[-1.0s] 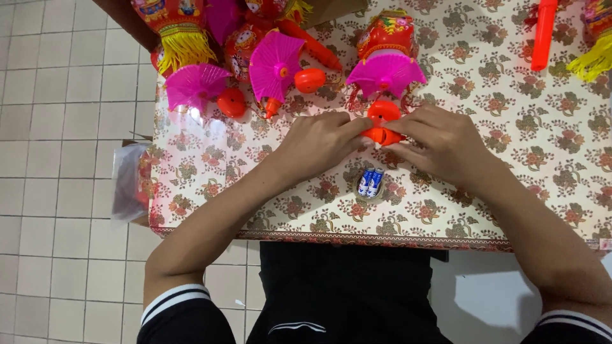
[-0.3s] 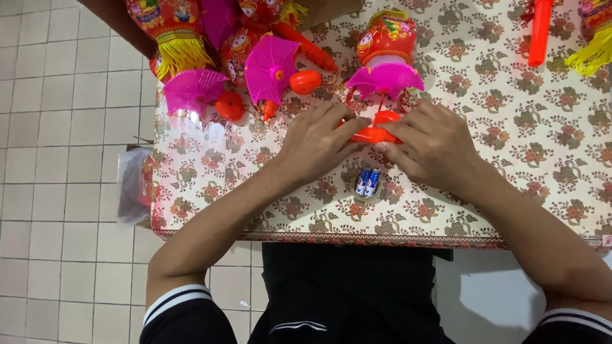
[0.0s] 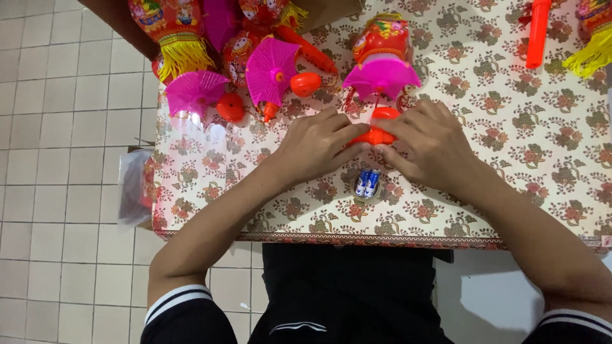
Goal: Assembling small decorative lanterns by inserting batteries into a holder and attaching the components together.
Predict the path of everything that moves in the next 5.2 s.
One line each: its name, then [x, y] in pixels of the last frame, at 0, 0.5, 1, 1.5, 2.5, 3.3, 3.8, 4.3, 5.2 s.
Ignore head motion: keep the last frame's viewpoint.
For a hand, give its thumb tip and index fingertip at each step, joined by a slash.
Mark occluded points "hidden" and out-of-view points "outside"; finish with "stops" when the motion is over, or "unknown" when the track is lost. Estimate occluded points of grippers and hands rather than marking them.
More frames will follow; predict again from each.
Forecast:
red lantern with pink umbrella top: [382, 60] [382, 60] [382, 60] [382, 60] [382, 60] [382, 60] [375, 95] [396, 86] [379, 87]
orange tube battery handle: [369, 136] [363, 133] [360, 129] [360, 127] [362, 138] [367, 131] [330, 112] [315, 84] [321, 103]
left hand: [368, 148]/[365, 131] [362, 146]/[350, 130] [356, 138]/[354, 115] [363, 142]/[358, 115] [362, 149]/[353, 125] [365, 135]/[360, 112] [325, 126]/[340, 106] [319, 113]/[334, 93] [362, 126]/[340, 88]
right hand: [375, 146]/[377, 128] [384, 141]/[387, 124] [386, 136]/[393, 121] [387, 134]/[395, 119] [383, 142]/[390, 133] [393, 136]/[390, 128] [388, 138]/[403, 65] [381, 135]/[406, 87] [404, 110]/[410, 107]

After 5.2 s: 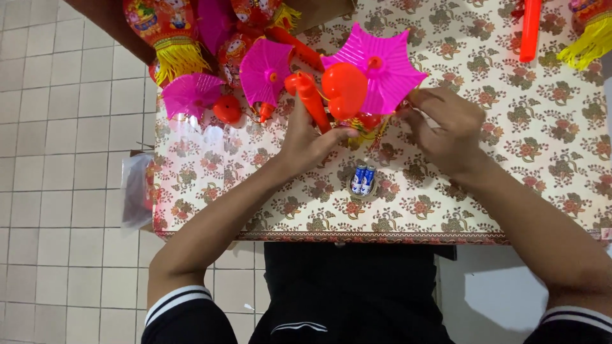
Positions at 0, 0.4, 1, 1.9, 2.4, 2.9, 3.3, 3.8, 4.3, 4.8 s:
red lantern with pink umbrella top: [371, 86] [356, 81] [353, 76] [357, 76] [369, 84] [378, 106] [379, 100] [384, 115] [403, 97] [406, 89]
orange tube battery handle: [313, 103] [298, 100] [290, 92] [306, 102] [305, 92] [312, 99] [313, 103] [310, 105] [311, 97] [315, 93]
left hand: [355, 125]/[332, 88] [343, 121]/[321, 83] [335, 116]/[311, 99] [362, 116]/[335, 86] [345, 119]/[331, 76] [345, 139]/[336, 103] [354, 137]/[334, 93] [343, 140]/[330, 109] [339, 109]/[325, 106] [336, 104]/[330, 94]
right hand: [397, 109]/[403, 105] [392, 109]/[398, 105] [390, 122]/[402, 144] [375, 137]/[386, 140] [426, 89]/[443, 79] [403, 116]/[411, 125] [406, 121]/[384, 116] [383, 159]/[376, 109] [399, 139]/[393, 100] [413, 126]/[403, 98]

